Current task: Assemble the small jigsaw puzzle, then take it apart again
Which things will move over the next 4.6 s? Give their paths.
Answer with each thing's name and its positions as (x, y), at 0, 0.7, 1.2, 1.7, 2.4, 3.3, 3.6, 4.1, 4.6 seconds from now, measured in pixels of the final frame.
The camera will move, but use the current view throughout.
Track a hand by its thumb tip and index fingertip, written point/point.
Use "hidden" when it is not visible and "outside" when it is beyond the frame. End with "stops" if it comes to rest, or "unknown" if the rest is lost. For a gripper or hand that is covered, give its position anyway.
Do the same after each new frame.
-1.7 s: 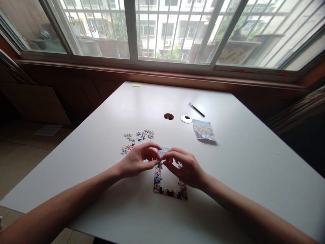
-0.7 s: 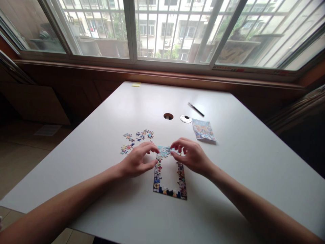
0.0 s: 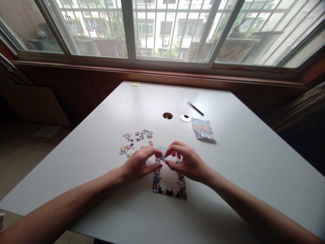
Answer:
light blue puzzle piece: (164, 159) (160, 159) (161, 163) (170, 156) stops
left hand: (161, 165)/(163, 158) (157, 160)/(163, 156) (158, 162)/(161, 154) (159, 168)/(166, 158) (159, 169)/(167, 158) (160, 169)/(166, 158) (152, 152)/(157, 145) (130, 138)/(133, 138) (125, 131)/(128, 132)
right hand: (168, 161)/(167, 158) (166, 160)/(165, 160) (165, 165)/(163, 163) (174, 157)/(174, 156) (174, 157)/(171, 156) (177, 156)/(170, 158) (182, 146)/(179, 147) (184, 145)/(182, 145) (185, 145)/(182, 144)

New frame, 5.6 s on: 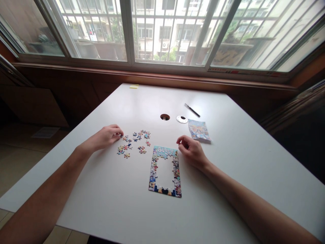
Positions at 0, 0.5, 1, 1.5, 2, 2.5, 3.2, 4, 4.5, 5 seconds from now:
blue multicolored puzzle piece: (122, 136) (158, 148) (171, 147) (169, 146) (171, 156) stops
left hand: (123, 137)/(123, 138) (158, 147)/(160, 144) (172, 150)/(170, 146) (166, 150)/(168, 145) (160, 155)/(166, 157) (160, 157)/(168, 159) (163, 158)/(170, 159) (122, 132)/(125, 131) (123, 133)/(126, 134) (123, 138)/(125, 139)
right hand: (182, 146)/(179, 145) (176, 149)/(173, 147) (175, 150)/(174, 146) (174, 149)/(174, 150) (177, 156)/(177, 157) (176, 157)/(176, 158) (181, 157)/(172, 160) (189, 160)/(186, 159) (190, 160)/(189, 159) (190, 160)/(189, 159)

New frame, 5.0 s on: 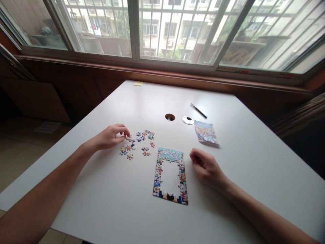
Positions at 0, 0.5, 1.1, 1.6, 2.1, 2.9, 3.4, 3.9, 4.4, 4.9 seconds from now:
yellow patterned puzzle piece: (123, 148) (124, 148) (165, 164) (163, 171) (164, 161) stops
left hand: (127, 138)/(129, 139) (122, 148)/(122, 148) (164, 168)/(165, 160) (165, 167)/(163, 162) (157, 165)/(163, 167) (157, 168)/(166, 166) (159, 170)/(166, 165) (124, 131)/(126, 132) (128, 135)/(130, 136) (136, 140)/(139, 141)
right hand: (197, 164)/(197, 164) (197, 164)/(197, 164) (171, 169)/(168, 168) (168, 172)/(168, 170) (169, 162)/(169, 160) (176, 160)/(168, 161) (182, 158)/(170, 158) (185, 148)/(185, 148) stops

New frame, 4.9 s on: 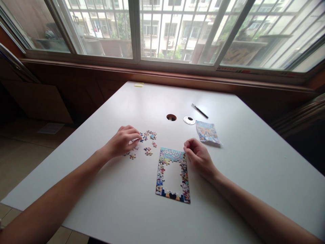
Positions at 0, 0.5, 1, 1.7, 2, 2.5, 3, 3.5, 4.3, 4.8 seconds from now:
red and pink puzzle piece: (154, 144) (154, 145) (155, 149) (160, 146) (172, 161) (171, 160) (173, 163) (174, 161) (173, 163) (173, 163)
left hand: (139, 141)/(141, 142) (154, 149)/(154, 149) (155, 149)/(152, 151) (161, 150)/(163, 148) (173, 166)/(171, 161) (171, 165)/(171, 158) (163, 167)/(172, 165) (160, 166)/(169, 163) (163, 167)/(174, 165) (164, 168)/(174, 164)
right hand: (185, 148)/(187, 149) (184, 148)/(185, 149) (183, 150)/(184, 150) (179, 156)/(179, 156) (175, 162)/(175, 163) (177, 161)/(176, 161) (180, 163)/(180, 165) (183, 161)/(180, 162) (179, 164)/(177, 166) (183, 162)/(174, 166)

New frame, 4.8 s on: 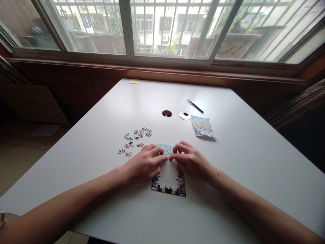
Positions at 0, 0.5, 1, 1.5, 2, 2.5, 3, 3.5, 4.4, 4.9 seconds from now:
left hand: (160, 164)/(169, 160) (140, 142)/(142, 145) (122, 133)/(124, 135) (120, 133)/(123, 135) (119, 134)/(124, 135) stops
right hand: (178, 157)/(170, 162) (186, 148)/(182, 148) (187, 148)/(186, 147) stops

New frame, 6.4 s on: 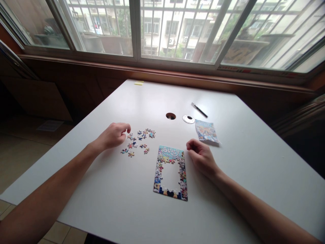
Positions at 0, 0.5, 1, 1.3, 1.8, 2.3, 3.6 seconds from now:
yellow and orange puzzle piece: (131, 154) (131, 154) (137, 157) (140, 157) (150, 161) (161, 167) (162, 168)
left hand: (121, 135)/(128, 135) (128, 144)/(127, 146) (136, 158)/(138, 158) (141, 157)/(142, 160) (146, 162)/(148, 157) (155, 164)/(156, 164) (157, 169)/(158, 169)
right hand: (191, 153)/(190, 151) (191, 152)/(190, 151) (191, 153)/(190, 152) (190, 152)/(190, 151) (179, 159)/(176, 157) (167, 168)/(167, 169) (168, 172)/(167, 172)

